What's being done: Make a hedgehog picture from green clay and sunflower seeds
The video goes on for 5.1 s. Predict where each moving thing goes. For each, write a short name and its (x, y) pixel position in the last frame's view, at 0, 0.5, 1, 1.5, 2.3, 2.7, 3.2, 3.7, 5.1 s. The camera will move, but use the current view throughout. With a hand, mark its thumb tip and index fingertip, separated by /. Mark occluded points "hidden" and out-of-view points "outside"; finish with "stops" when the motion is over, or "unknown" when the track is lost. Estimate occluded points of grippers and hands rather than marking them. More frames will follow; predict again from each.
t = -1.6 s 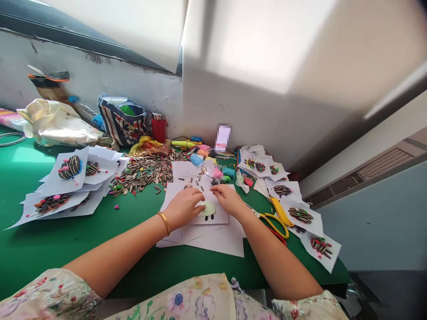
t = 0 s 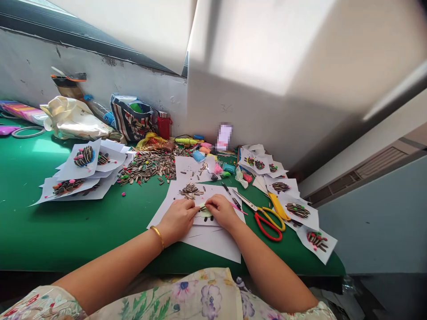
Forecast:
left hand: (194, 213)/(201, 211) (194, 215)/(200, 212) (191, 206)/(197, 203) (196, 193)/(195, 195) (196, 190)/(196, 193) (199, 191)/(196, 195) (199, 192)/(200, 192) (198, 196)/(201, 195) (192, 206)/(200, 205)
right hand: (207, 205)/(205, 207) (206, 206)/(205, 209) (210, 200)/(208, 200) (210, 190)/(208, 191) (210, 192)/(207, 193) (209, 192)/(206, 193) (208, 192)/(206, 193) (207, 194)/(206, 195) (205, 199)/(203, 201)

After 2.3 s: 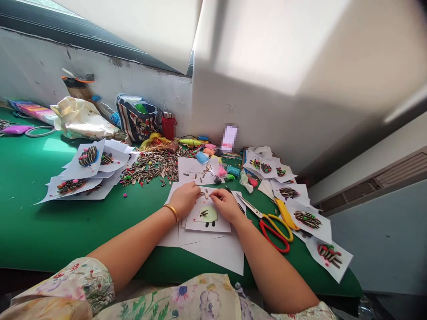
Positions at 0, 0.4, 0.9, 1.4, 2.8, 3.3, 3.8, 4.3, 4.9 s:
left hand: (198, 194)/(198, 196) (201, 195)/(198, 198) (201, 195)/(202, 196) (200, 200)/(203, 199) (194, 211)/(202, 210) (196, 210)/(202, 211) (198, 211)/(202, 212) (197, 211)/(202, 212) (193, 209)/(202, 208)
right hand: (212, 196)/(209, 197) (211, 197)/(208, 197) (210, 196)/(208, 197) (209, 198)/(209, 200) (208, 204)/(205, 205) stops

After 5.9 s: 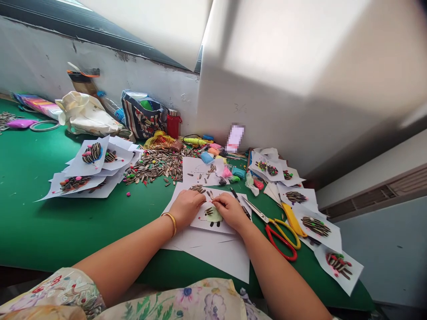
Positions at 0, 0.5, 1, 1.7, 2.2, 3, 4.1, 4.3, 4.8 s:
left hand: (201, 201)/(206, 201) (205, 201)/(205, 201) (207, 201)/(208, 204) (198, 207)/(208, 207) (199, 209)/(209, 210) (202, 209)/(209, 212) (201, 210)/(209, 213) (201, 210)/(209, 212) (202, 227)/(200, 216)

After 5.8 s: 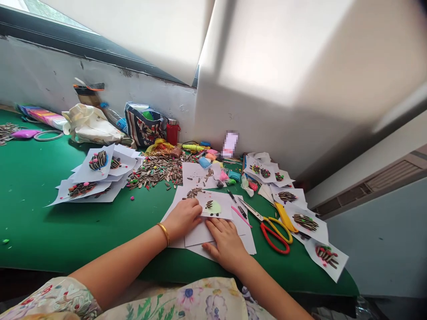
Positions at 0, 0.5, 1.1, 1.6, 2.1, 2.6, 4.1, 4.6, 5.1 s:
white paper card with green clay hedgehog: (213, 207) (212, 216) (210, 217) (210, 216) stops
left hand: (201, 217)/(200, 216) (193, 230)/(197, 228) (192, 229)/(194, 229) (191, 226)/(195, 221) (183, 209)/(185, 200) (195, 206)/(196, 204) (196, 197)/(196, 199) stops
right hand: (203, 244)/(204, 222) (213, 239)/(208, 242) (227, 220)/(227, 208) (225, 218)/(225, 206) (226, 219)/(225, 206) (227, 223)/(223, 207) (219, 194)/(217, 195) (213, 200)/(212, 202) (214, 198)/(214, 200)

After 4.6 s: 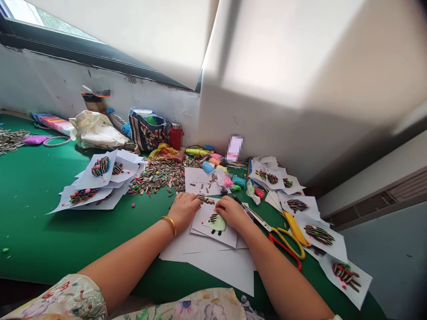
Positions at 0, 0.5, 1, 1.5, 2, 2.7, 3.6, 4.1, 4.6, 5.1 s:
left hand: (200, 206)/(199, 208) (200, 206)/(200, 207) (200, 206)/(200, 207) (200, 205)/(199, 208) (199, 205)/(199, 207) (195, 197)/(195, 198) (207, 210)/(206, 212) (211, 221)/(210, 220) (210, 231)/(209, 221) (210, 232)/(211, 224)
right hand: (217, 209)/(216, 211) (219, 207)/(218, 209) (237, 208)/(238, 206) (273, 188)/(271, 190) (229, 209)/(223, 208) (227, 207)/(223, 209) (221, 210)/(217, 208) (220, 219)/(217, 222) stops

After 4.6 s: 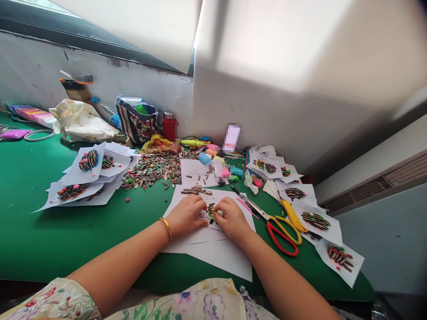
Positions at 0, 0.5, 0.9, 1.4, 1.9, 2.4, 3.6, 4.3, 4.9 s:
left hand: (206, 222)/(205, 213) (207, 223)/(208, 215) (207, 223)/(210, 217) (207, 223)/(210, 217) (206, 223)/(209, 215) (193, 198)/(194, 195) (200, 193)/(204, 191) (207, 184)/(207, 185) (208, 191)/(211, 189)
right hand: (216, 212)/(214, 214) (216, 212)/(214, 214) (216, 212)/(214, 215) (216, 212)/(214, 214) (218, 211)/(216, 212) (226, 207)/(218, 197) (228, 210)/(215, 201) (227, 208)/(215, 198) (226, 206)/(215, 198)

